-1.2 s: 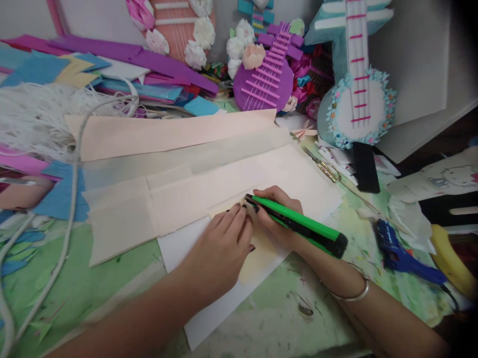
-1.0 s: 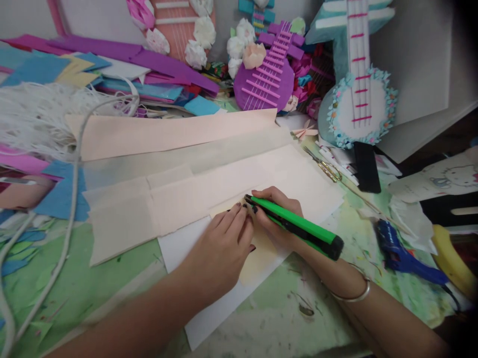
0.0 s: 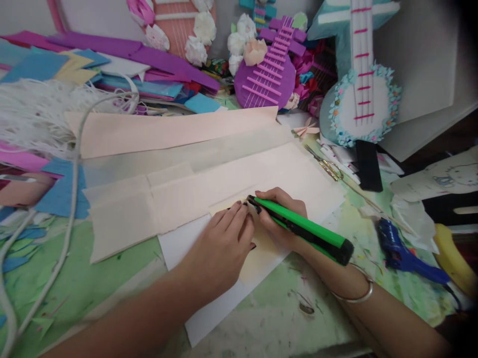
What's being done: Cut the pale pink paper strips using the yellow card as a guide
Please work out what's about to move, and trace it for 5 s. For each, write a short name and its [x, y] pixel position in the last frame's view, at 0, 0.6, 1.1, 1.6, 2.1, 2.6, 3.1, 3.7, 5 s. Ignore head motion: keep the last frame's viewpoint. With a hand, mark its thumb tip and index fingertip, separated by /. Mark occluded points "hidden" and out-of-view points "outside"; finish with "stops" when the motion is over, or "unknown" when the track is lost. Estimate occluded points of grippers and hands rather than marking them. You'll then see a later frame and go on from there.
green and black utility knife: [297, 225] [299, 227] [303, 230] [304, 231] [308, 233] [304, 239] [304, 243] [307, 245] [320, 251]
right hand: [260, 212]/[257, 200] [261, 213]/[259, 204] [265, 212]/[261, 204] [264, 215]/[261, 207] [269, 216]/[263, 209] [268, 221]/[263, 210] [270, 223]/[265, 213] [271, 226]/[266, 215] [278, 230]/[273, 223]

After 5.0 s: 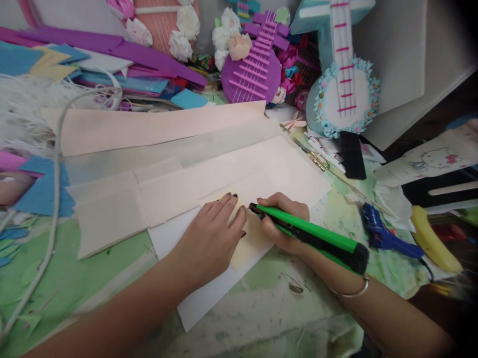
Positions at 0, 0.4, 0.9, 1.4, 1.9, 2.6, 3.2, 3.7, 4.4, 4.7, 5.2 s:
green and black utility knife: [305, 233] [307, 235] [306, 236] [310, 240] [309, 241] [312, 245] [312, 246] [314, 247] [316, 253] [315, 256] [320, 257]
right hand: [266, 217]/[261, 210] [268, 217]/[262, 211] [267, 220]/[262, 213] [269, 222]/[263, 216] [271, 223]/[263, 218] [272, 225]/[265, 219] [274, 227]/[266, 222] [273, 228]/[267, 224] [274, 234]/[269, 225] [274, 235]/[269, 226] [277, 235]/[273, 230]

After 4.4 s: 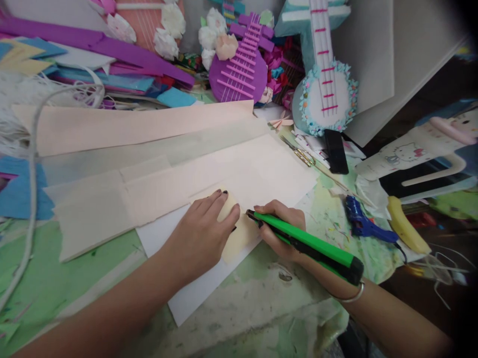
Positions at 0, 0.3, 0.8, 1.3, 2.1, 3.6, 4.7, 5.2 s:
green and black utility knife: [300, 241] [300, 243] [304, 244] [307, 249] [314, 255] [320, 265] [327, 273] [354, 225]
left hand: [228, 223]/[237, 210] [229, 222]/[237, 209] [227, 222]/[237, 209] [220, 224]/[239, 213] [220, 225]/[240, 213] [215, 230]/[245, 217] [214, 228]/[244, 216] [220, 232]/[244, 218]
right hand: [263, 226]/[257, 218] [263, 227]/[258, 219] [266, 227]/[261, 222] [269, 230]/[262, 224] [273, 233]/[264, 227] [278, 242]/[270, 236] [282, 246]/[274, 240] [297, 205]/[281, 193]

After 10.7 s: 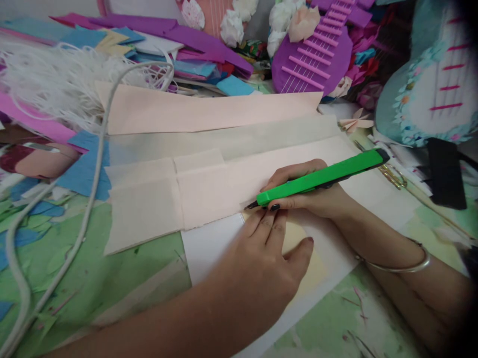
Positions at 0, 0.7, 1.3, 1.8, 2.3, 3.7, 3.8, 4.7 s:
left hand: [294, 257]/[299, 236] [295, 259]/[304, 236] [294, 260]/[304, 237] [295, 260]/[304, 238] [295, 259]/[307, 237] [266, 251]/[304, 240] [267, 250]/[305, 241] [275, 252]/[307, 240]
right hand: [271, 208]/[268, 196] [272, 206]/[268, 194] [274, 204]/[269, 195] [276, 206]/[270, 194] [278, 204]/[273, 194] [281, 201]/[278, 193] stops

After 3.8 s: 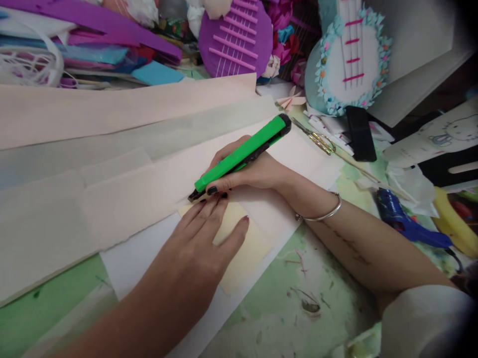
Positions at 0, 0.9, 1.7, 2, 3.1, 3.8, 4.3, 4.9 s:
left hand: [208, 241]/[244, 221] [215, 241]/[246, 220] [223, 242]/[243, 217] [224, 242]/[244, 218] [216, 240]/[246, 220] [223, 240]/[245, 217] [220, 244]/[244, 218] [222, 246]/[244, 218]

